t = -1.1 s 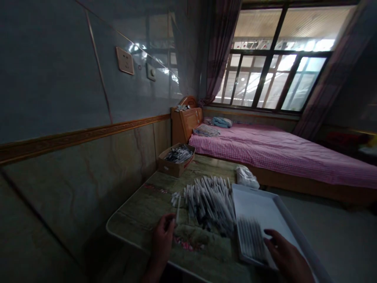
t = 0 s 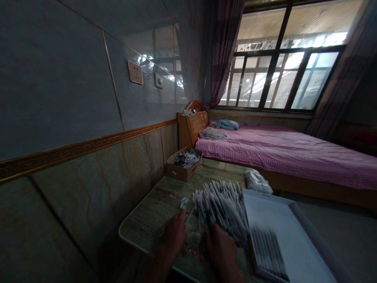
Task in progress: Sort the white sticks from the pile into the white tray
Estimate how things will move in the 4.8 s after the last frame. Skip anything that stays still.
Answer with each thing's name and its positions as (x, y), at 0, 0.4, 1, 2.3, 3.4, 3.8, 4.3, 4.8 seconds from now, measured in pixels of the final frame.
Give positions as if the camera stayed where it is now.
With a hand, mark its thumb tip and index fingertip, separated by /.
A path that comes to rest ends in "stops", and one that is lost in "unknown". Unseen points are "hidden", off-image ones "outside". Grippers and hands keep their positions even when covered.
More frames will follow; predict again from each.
white pen: (189, 215) (184, 215) (185, 222) (190, 229) (192, 228) (194, 230) stops
thin pen refill: (208, 223) (209, 221) (202, 241) (201, 246) hidden hidden hidden hidden
left hand: (185, 228)/(188, 213) (190, 226)/(189, 222) (183, 218)/(182, 220) (194, 229)/(194, 232) (192, 229)/(192, 226) (197, 230)/(194, 228) stops
right hand: (211, 231)/(210, 236) (213, 230)/(211, 237) (212, 254)/(217, 265) (205, 254)/(209, 264) (221, 241)/(216, 241) (219, 235)/(214, 231) (209, 233)/(207, 230) (206, 233)/(204, 230)

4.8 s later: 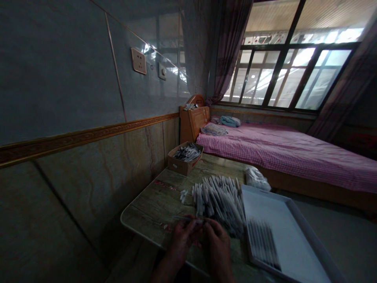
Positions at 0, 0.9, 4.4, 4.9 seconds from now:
white pen: (193, 222) (192, 223) hidden (208, 215)
left hand: (196, 220)/(193, 219) (204, 227)/(199, 226) (187, 196)/(189, 195) (183, 196)/(184, 197)
right hand: (205, 223)/(203, 221) (212, 228)/(208, 239) unknown

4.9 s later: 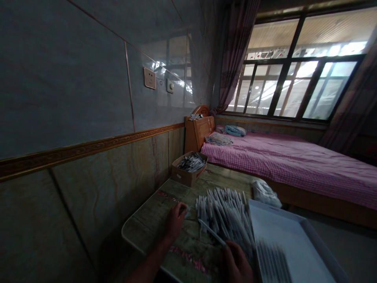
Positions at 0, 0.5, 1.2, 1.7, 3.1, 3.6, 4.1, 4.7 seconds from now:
white pen: (213, 233) (211, 238) (208, 239) (203, 246) (297, 262) (302, 276) (297, 277) (294, 278)
small translucent pen cap: (187, 213) (193, 226) (192, 231) (189, 237) hidden hidden hidden hidden
left hand: (186, 210)/(187, 210) (192, 229)/(193, 227) (192, 232)/(193, 232) (191, 239)/(191, 239) stops
right hand: (226, 247)/(223, 245) (226, 248)/(225, 244) (225, 250)/(223, 246) (220, 261)/(215, 254) outside outside outside (245, 268)/(238, 264)

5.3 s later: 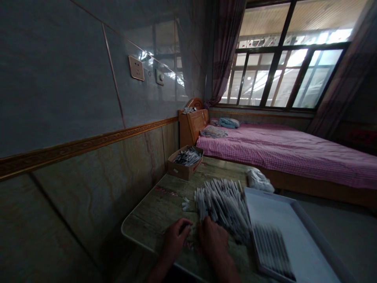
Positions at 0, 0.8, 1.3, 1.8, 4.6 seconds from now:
thin pen refill: (199, 216) (201, 222) (201, 229) (206, 233) (234, 243)
left hand: (188, 227)/(192, 226) (191, 225)/(195, 224) (194, 228)/(197, 228) (202, 232)/(202, 230) (204, 227)/(212, 225)
right hand: (204, 224)/(204, 227) (213, 238)/(211, 239) (208, 245)/(209, 236) (213, 242)/(211, 242) (262, 254)/(252, 249)

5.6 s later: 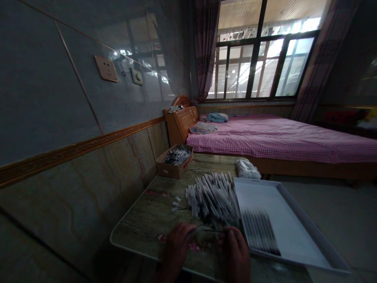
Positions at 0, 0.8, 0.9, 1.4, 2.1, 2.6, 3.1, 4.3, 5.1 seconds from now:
thin pen refill: (211, 230) (195, 229) (197, 227) (200, 227) hidden hidden hidden hidden hidden
left hand: (193, 233)/(197, 231) (185, 235)/(188, 230) (182, 232)/(183, 229) (191, 234)/(192, 232) (194, 229)/(200, 226) (198, 229)/(204, 227) (200, 231)/(206, 228) (197, 227)/(194, 215) (199, 223)/(198, 224)
right hand: (230, 231)/(224, 230) (203, 236)/(203, 227) (209, 232)/(208, 226) (218, 232)/(212, 232) (210, 226)/(206, 225) (210, 227)/(206, 226) (211, 228)/(207, 227) (215, 225)/(213, 233) (216, 227)/(213, 237)

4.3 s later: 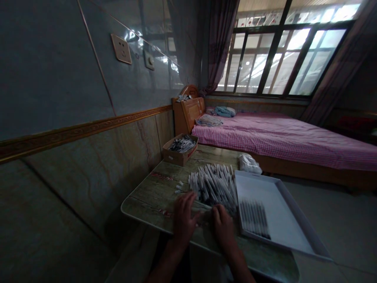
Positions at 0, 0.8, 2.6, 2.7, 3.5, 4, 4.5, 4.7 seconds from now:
small translucent pen cap: hidden hidden hidden hidden (173, 190) (179, 195) (182, 203) (181, 204)
left hand: (197, 207)/(195, 197) (199, 204)/(198, 205) (198, 203)/(199, 207) (199, 204)/(199, 208) (174, 195)/(176, 190) (178, 198)/(180, 197) (181, 205)/(182, 202) (181, 206)/(182, 202)

